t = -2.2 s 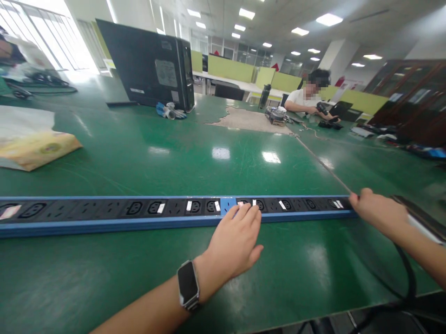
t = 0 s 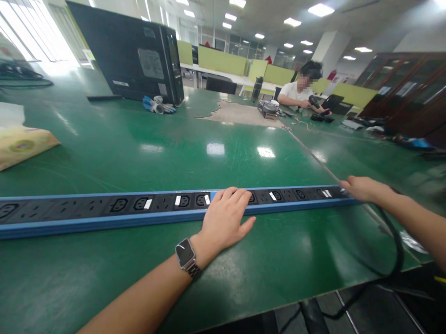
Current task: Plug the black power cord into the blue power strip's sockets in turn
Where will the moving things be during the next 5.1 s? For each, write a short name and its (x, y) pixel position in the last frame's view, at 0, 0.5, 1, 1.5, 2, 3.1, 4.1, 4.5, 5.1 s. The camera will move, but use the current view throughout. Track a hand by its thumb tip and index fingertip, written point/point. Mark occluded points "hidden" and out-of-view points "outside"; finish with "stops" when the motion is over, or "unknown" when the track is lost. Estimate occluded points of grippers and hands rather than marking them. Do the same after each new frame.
black power cord plug: hidden (345, 192) (337, 194) (340, 193) (341, 193) (341, 192) (348, 192) (342, 190) (320, 191)

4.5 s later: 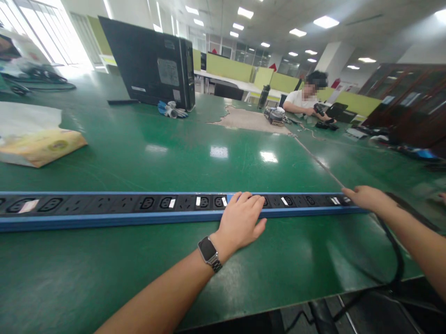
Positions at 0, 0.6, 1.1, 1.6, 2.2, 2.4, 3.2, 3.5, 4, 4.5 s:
black power cord plug: (349, 197) (329, 197) (316, 198) (321, 198) (289, 199) (278, 199) (281, 199) (278, 202) stops
right hand: (341, 189)/(351, 198) (319, 189)/(330, 202) (316, 192)/(322, 198) (321, 187)/(330, 197) (276, 190)/(286, 202) (271, 190)/(279, 200) (261, 176)/(269, 187) (257, 181)/(263, 195) (260, 179)/(267, 192) (260, 177)/(267, 192)

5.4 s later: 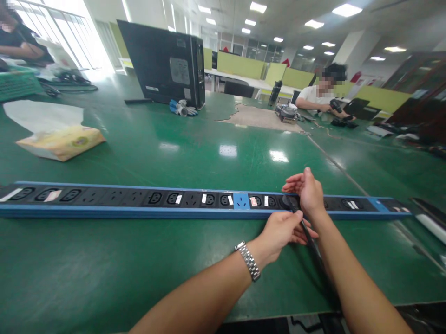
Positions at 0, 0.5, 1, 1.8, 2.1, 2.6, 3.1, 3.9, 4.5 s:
black power cord plug: (291, 202) (340, 200) (239, 198) (243, 200) (240, 198) (244, 201) (243, 205) (244, 205) (244, 201)
left hand: (307, 210)/(310, 227) (346, 216)/(347, 234) (235, 194)/(246, 212) (249, 199)/(240, 228) (247, 197)/(238, 224) (247, 179)/(235, 199) (262, 190)/(249, 196) (268, 187)/(254, 197) (239, 207)/(248, 192)
right hand: (308, 167)/(289, 181) (301, 167)/(286, 181) (296, 170)/(285, 183) (294, 171)/(284, 183) (294, 171)/(284, 184) (293, 171)/(283, 184) (292, 171)/(283, 184) (284, 174)/(280, 185) (286, 174)/(281, 185)

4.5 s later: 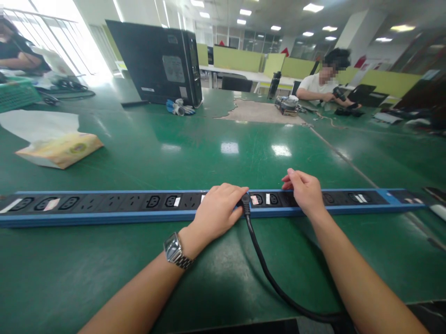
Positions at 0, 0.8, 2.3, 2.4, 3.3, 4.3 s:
black power cord plug: (245, 199) (158, 160) (187, 201) (189, 202) (187, 206) (140, 184)
left hand: (240, 206)/(249, 191) (175, 172)/(177, 157) (194, 171)/(197, 179) (211, 171)/(202, 186) (214, 179)/(205, 196) (149, 189)/(146, 170)

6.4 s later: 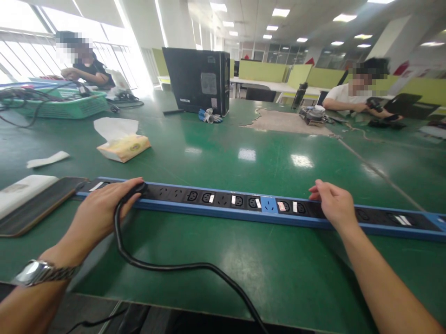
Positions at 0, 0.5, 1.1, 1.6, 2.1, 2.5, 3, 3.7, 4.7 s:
black power cord plug: (139, 188) (141, 190) (141, 191) (140, 191) (141, 189) (139, 185) (172, 189) (221, 195) (223, 200)
left hand: (140, 197)/(143, 182) (125, 196)/(137, 179) (169, 176)/(164, 187) (162, 168)/(161, 179) (146, 200)/(146, 177) (146, 189)/(142, 179) unknown

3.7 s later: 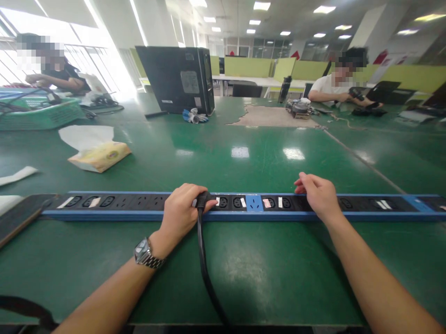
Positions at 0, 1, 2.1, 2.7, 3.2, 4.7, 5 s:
black power cord plug: (203, 199) (206, 204) (207, 202) (255, 202) (256, 202) (304, 195) (311, 197)
left hand: (215, 201)/(207, 196) (216, 218)/(215, 193) (210, 210)/(215, 195) (261, 207)/(261, 196) (254, 218)/(255, 187) (255, 217)/(252, 195) (255, 217)/(252, 195)
right hand: (299, 174)/(295, 185) (297, 175)/(294, 186) (297, 174)/(293, 187) (297, 176)/(294, 188) (293, 179)/(291, 189) (304, 199)/(300, 185) (311, 203)/(305, 192)

